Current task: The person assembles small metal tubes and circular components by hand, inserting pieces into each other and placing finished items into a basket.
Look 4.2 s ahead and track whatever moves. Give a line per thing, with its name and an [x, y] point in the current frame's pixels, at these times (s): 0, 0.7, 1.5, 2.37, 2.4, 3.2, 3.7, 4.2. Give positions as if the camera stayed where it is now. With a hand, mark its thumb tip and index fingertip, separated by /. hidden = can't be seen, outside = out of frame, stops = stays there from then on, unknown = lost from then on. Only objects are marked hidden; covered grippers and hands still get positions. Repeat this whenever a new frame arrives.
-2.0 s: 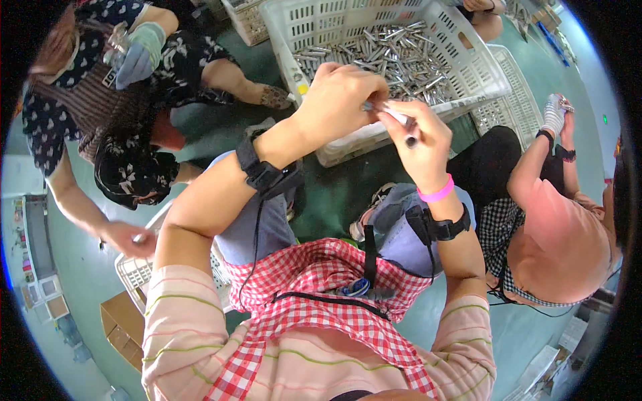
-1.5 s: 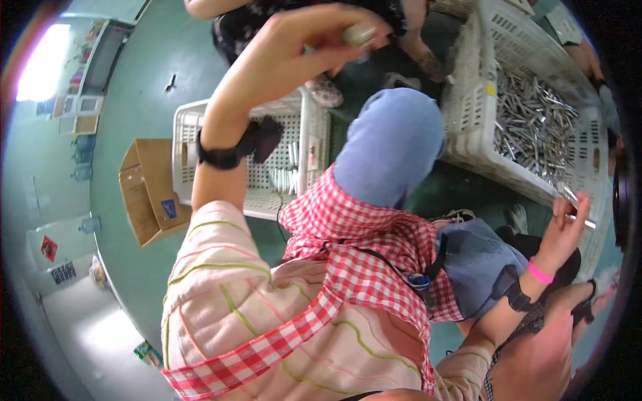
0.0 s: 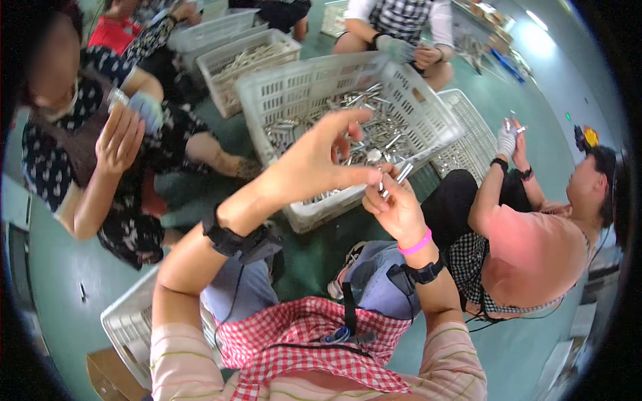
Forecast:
small silver metal tube: [378, 168] [368, 173] [364, 192] [366, 201] [366, 201] [368, 204] [374, 193] [362, 208]
small silver metal tube: [397, 179] [390, 195] [392, 212] [391, 191] [391, 191] [392, 200] [398, 206] [385, 222]
left hand: [369, 177]/[369, 121] [369, 190]/[372, 162] [364, 209]/[371, 186] [369, 195]/[379, 175] [369, 189]/[381, 176] [367, 205]/[372, 189] [362, 174]/[372, 158] [366, 177]/[388, 195]
right hand: [391, 174]/[382, 173] [364, 187]/[363, 170] [359, 206]/[352, 188] [385, 179]/[357, 205] [386, 178]/[358, 205] [377, 190]/[346, 199] [372, 195]/[356, 191] [356, 211]/[353, 195]

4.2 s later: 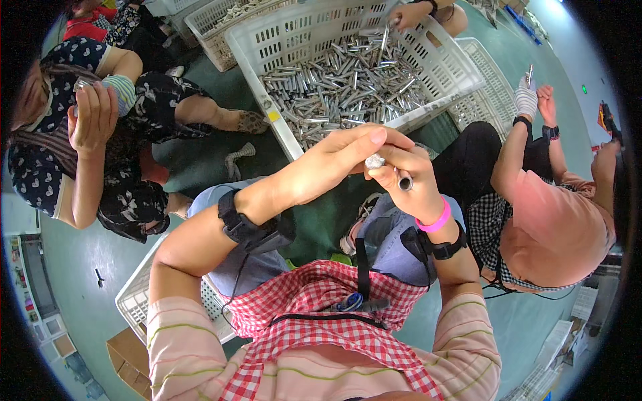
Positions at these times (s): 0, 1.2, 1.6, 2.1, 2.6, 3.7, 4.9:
small silver metal tube: [374, 163] [372, 127] [372, 120] [359, 139] [359, 140] [376, 156] [378, 162]
small silver metal tube: [402, 180] [398, 157] [406, 152] [405, 168] [406, 167] [412, 162] [405, 156]
left hand: [379, 127]/[406, 148] [374, 139]/[379, 117] [386, 150]/[390, 95] [382, 150]/[388, 125] [380, 150]/[386, 135] [372, 152]/[400, 134] [374, 126]/[400, 141]
right hand: [367, 167]/[363, 147] [367, 144]/[364, 128] [373, 142]/[372, 123] [370, 152]/[370, 129] [365, 163]/[358, 147] [380, 157]/[362, 162] [393, 139]/[367, 159]

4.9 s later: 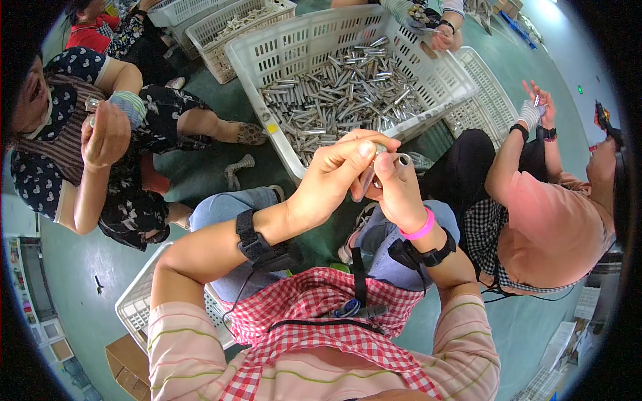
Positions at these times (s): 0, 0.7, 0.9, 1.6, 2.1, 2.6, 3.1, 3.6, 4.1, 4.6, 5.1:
small silver metal tube: [369, 173] [400, 146] [392, 145] [140, 282] [231, 281] hidden hidden hidden hidden hidden hidden
small silver metal tube: [395, 167] [416, 163] [415, 151] [392, 125] [372, 135] [353, 147] [386, 136] [381, 159] [379, 159] [379, 168] [378, 171]
left hand: [364, 140]/[391, 153] [388, 178]/[385, 135] [382, 169]/[377, 123] [150, 279]/[150, 273] [226, 274]/[220, 274] [139, 255]/[143, 250] [362, 103]/[367, 73] [374, 161]/[372, 147] [378, 164]/[378, 149] [376, 178]/[370, 165] [383, 183]/[385, 128]
right hand: [383, 152]/[360, 171] [378, 146]/[379, 140] [398, 134]/[374, 126] [392, 114]/[371, 108] [370, 120]/[355, 120] [362, 143]/[351, 136] [395, 146]/[391, 131] [406, 134]/[369, 161] [391, 149]/[368, 176] [394, 155]/[360, 178] [399, 158]/[376, 200]

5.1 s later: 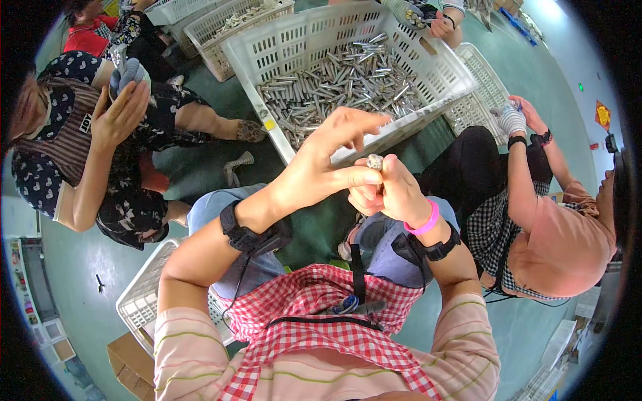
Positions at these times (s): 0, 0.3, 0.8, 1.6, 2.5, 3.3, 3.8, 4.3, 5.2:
small silver metal tube: [375, 165] [369, 159] [378, 155] [374, 164] [357, 174] [357, 211] [358, 202] [358, 187] [359, 174]
left hand: [380, 178]/[381, 122] [371, 159]/[379, 138] [379, 172]/[372, 141] [384, 177]/[394, 154] [383, 186]/[409, 147] [378, 234]/[400, 204] [374, 228]/[396, 157] [373, 220]/[382, 126] [379, 190]/[394, 151]
right hand: [396, 153]/[373, 195] [389, 137]/[357, 176] [405, 128]/[366, 167] [410, 149]/[356, 172] [360, 186]/[360, 203] [364, 229]/[335, 198] [360, 186]/[334, 191] [369, 176]/[349, 201] [393, 154]/[343, 155]

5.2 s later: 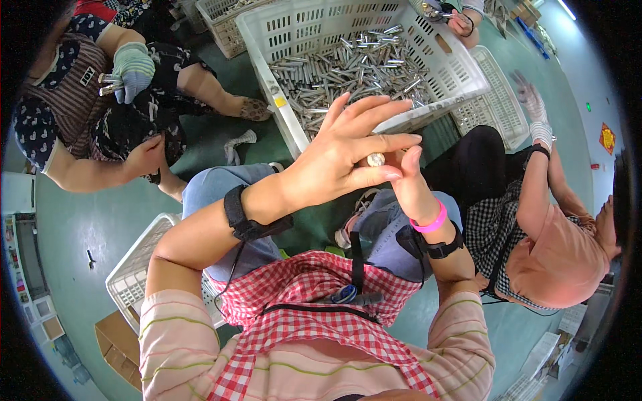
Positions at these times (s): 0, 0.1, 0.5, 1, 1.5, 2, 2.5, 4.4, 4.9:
small silver metal tube: [375, 160] [375, 164] [378, 164] [379, 151] [379, 150] [375, 151] [375, 153] [409, 141] [420, 142]
left hand: [395, 178]/[413, 140] [393, 178]/[412, 145] [388, 173]/[406, 138] [391, 176]/[397, 104] [393, 169]/[403, 117] [386, 166]/[395, 127] [384, 175]/[400, 124] [386, 161]/[405, 123] [357, 106]/[368, 119]
right hand: [412, 143]/[359, 139] [415, 144]/[358, 138] [390, 135]/[355, 134] [391, 129]/[361, 152] [392, 127]/[362, 147] [400, 127]/[361, 132] [387, 133]/[360, 146] [395, 126]/[387, 156] [384, 125]/[384, 130]

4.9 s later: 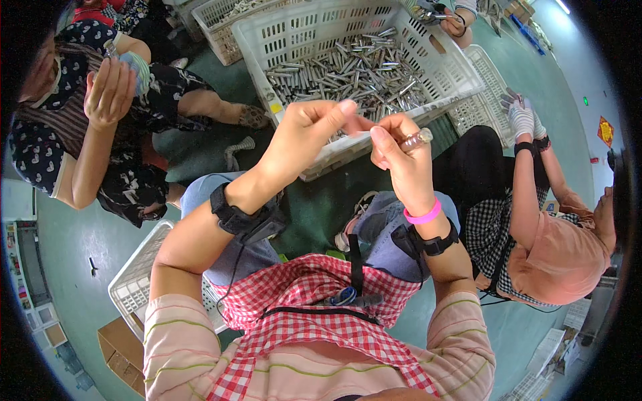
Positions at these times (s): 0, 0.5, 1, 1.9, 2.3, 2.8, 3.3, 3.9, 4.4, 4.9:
small silver metal tube: [412, 142] [363, 132] [130, 254] hidden hidden hidden hidden hidden hidden hidden
left hand: [348, 109]/[360, 122] [356, 129]/[359, 111] [133, 255]/[136, 249] [175, 252]/[177, 257] [174, 166]/[173, 156] [334, 104]/[336, 101] [334, 112]/[332, 110] [319, 43]/[320, 45] [290, 50]/[300, 52] [310, 58]/[319, 60]
right hand: [376, 128]/[376, 132] [345, 158]/[341, 125] [376, 120]/[365, 110] [349, 125]/[354, 145] [404, 104]/[397, 118] [406, 111]/[401, 102] [413, 103]/[408, 99] [386, 101]/[382, 97] [393, 91]/[392, 85] [371, 89]/[384, 72]

